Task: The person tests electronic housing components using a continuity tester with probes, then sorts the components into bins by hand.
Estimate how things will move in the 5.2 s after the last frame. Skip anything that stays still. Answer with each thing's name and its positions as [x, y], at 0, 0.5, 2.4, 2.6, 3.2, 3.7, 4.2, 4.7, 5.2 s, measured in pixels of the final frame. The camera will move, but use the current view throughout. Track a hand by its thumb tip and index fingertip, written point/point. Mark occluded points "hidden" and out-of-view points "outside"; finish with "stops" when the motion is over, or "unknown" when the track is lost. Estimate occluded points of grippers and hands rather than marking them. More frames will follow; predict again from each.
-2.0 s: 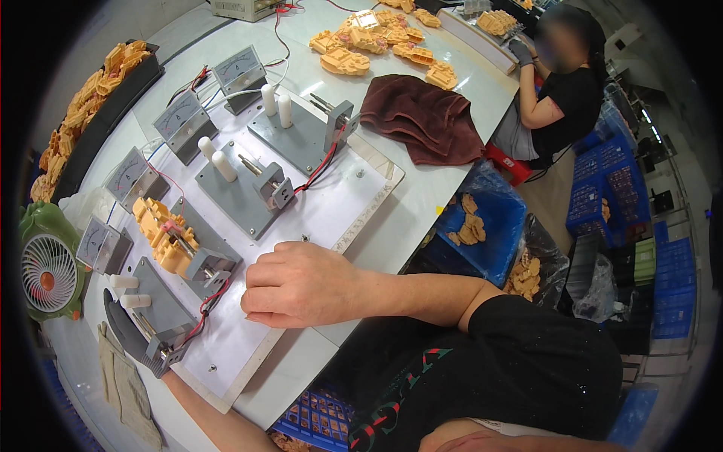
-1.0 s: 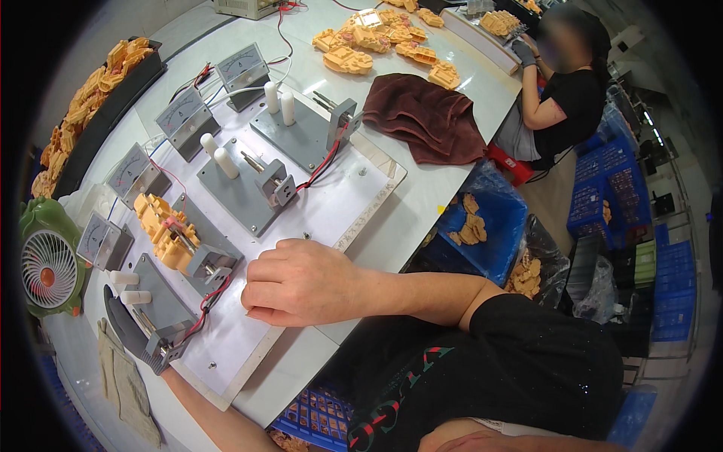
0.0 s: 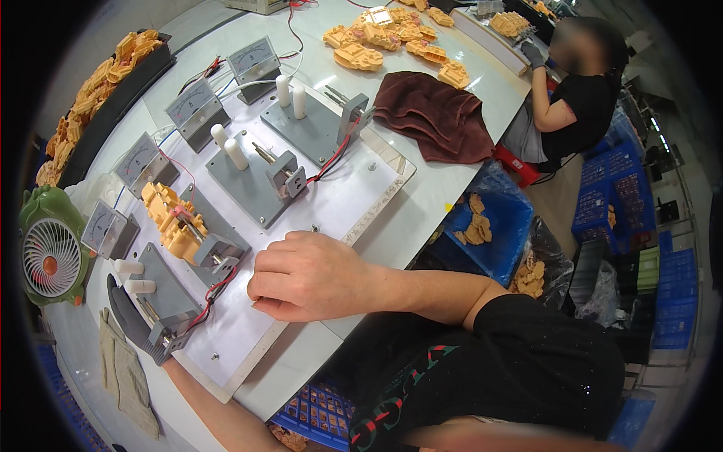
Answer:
yellow plastic gearbox housing: [174, 220] [174, 220] [174, 220] [174, 220] [167, 210] [180, 309] [222, 417] hidden hidden
left hand: [118, 291]/[112, 276] [117, 291]/[112, 277] [128, 285]/[130, 268] [117, 296]/[114, 281] [188, 205]/[157, 183] [200, 196]/[176, 176] [182, 419]/[154, 347] [99, 419]/[97, 408] [216, 396]/[195, 389]
right hand: [261, 304]/[265, 294] [256, 302]/[262, 293] [261, 299]/[265, 290] [262, 295]/[264, 287] [245, 288]/[226, 240] [253, 265]/[235, 233] [263, 255]/[232, 210] [260, 256]/[229, 209] [368, 73]/[363, 48]

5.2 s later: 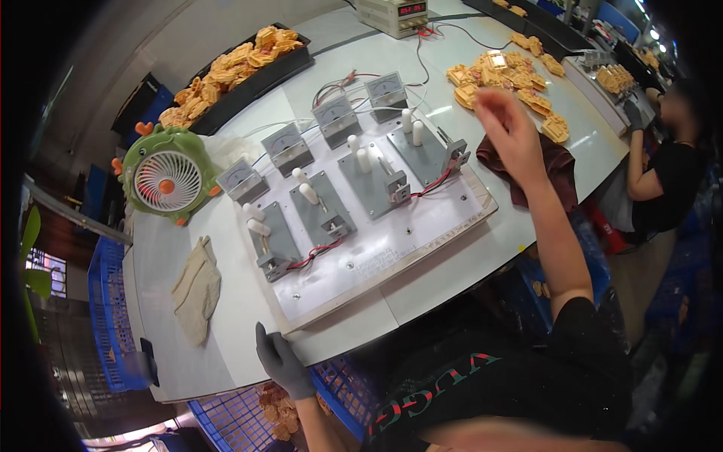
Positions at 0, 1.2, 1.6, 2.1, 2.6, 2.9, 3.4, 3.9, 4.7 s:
yellow plastic gearbox housing: [468, 97] [397, 280] [366, 286] [274, 242] [280, 155] [292, 172] [298, 181] [306, 187] [306, 193]
left hand: [273, 336]/[258, 324] [394, 309]/[369, 263] [373, 307]/[333, 266] [282, 246]/[230, 212] [293, 160]/[261, 138] [310, 182]/[282, 157] [294, 186]/[282, 163] [305, 199]/[297, 169] [232, 230]/[231, 216]
right hand: [475, 119]/[473, 97] [419, 313]/[391, 262] [391, 297]/[350, 268] [382, 240]/[366, 199] [351, 247]/[341, 208] [351, 248]/[343, 212] [345, 246]/[339, 212] [345, 257]/[343, 232] [353, 271]/[356, 263]

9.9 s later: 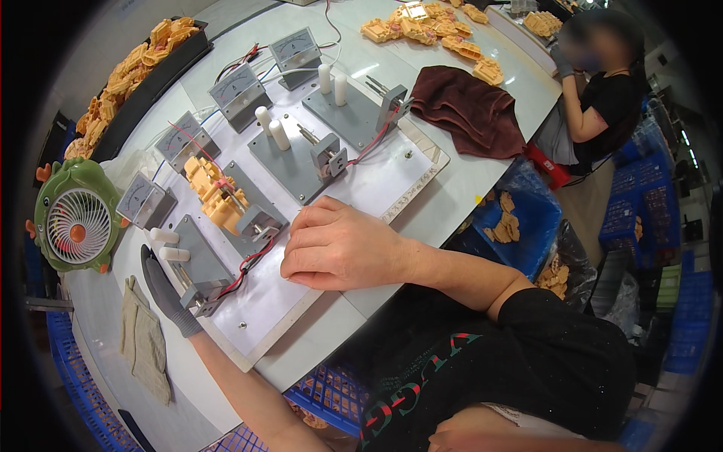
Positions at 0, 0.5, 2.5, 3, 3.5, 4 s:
right hand: [295, 280]/[294, 273] [286, 280]/[289, 269] [299, 274]/[298, 266] [295, 272]/[297, 257] [284, 274]/[285, 253] [270, 263]/[254, 225]

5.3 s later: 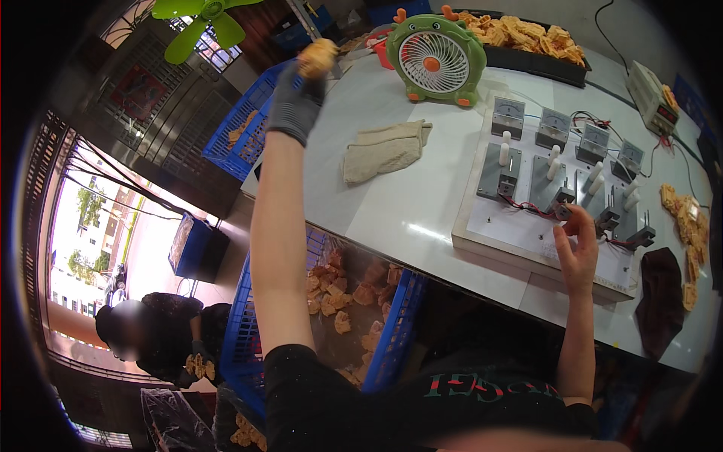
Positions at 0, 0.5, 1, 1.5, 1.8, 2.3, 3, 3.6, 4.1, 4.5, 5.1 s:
yellow plastic gearbox housing: [689, 295] [689, 295] [685, 295] [695, 305] [677, 284] [512, 210] [544, 150] [539, 144] [540, 165] [556, 166] [556, 166]
left hand: [291, 56]/[309, 63] [387, 151]/[382, 142] [417, 222]/[416, 203] [414, 226]/[407, 207] [498, 280]/[519, 241] [500, 193]/[487, 135] [546, 118]/[543, 115] [547, 120]/[534, 120] [566, 149]/[548, 139] [451, 95]/[450, 86] [439, 134]/[440, 122]
right hand: [556, 231]/[567, 207] [552, 230]/[564, 204] [694, 271]/[709, 274] [694, 297]/[700, 304] [688, 310]/[681, 282] [561, 264]/[571, 231] [542, 228]/[551, 209] [539, 231]/[550, 210] [541, 231]/[552, 211] [521, 235]/[533, 230] [524, 239]/[530, 240]

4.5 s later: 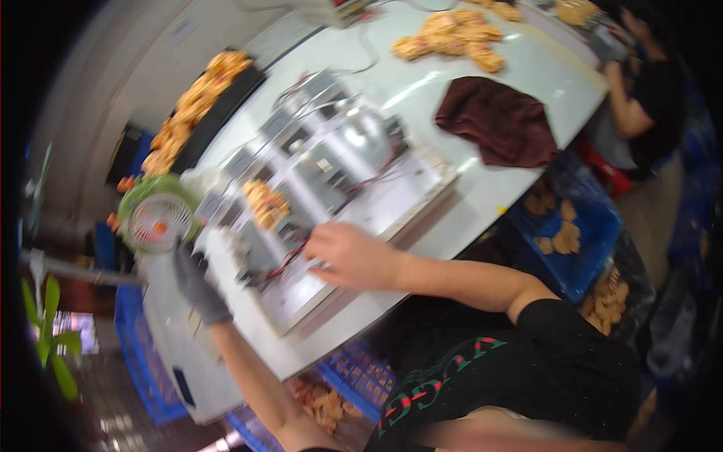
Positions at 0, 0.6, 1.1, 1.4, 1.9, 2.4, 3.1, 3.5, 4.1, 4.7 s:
left hand: [181, 248]/[178, 236] [224, 252]/[217, 241] [222, 246]/[217, 236] [220, 245]/[217, 235] [221, 245]/[216, 235] [227, 242]/[227, 230] stops
right hand: [315, 274]/[316, 261] [321, 272]/[325, 266] [320, 271]/[324, 265] [320, 269]/[323, 262] [323, 266]/[327, 261] [330, 265]/[330, 260] [335, 261]/[332, 258] [336, 259]/[332, 255] [346, 253]/[341, 251] [346, 253]/[341, 250]

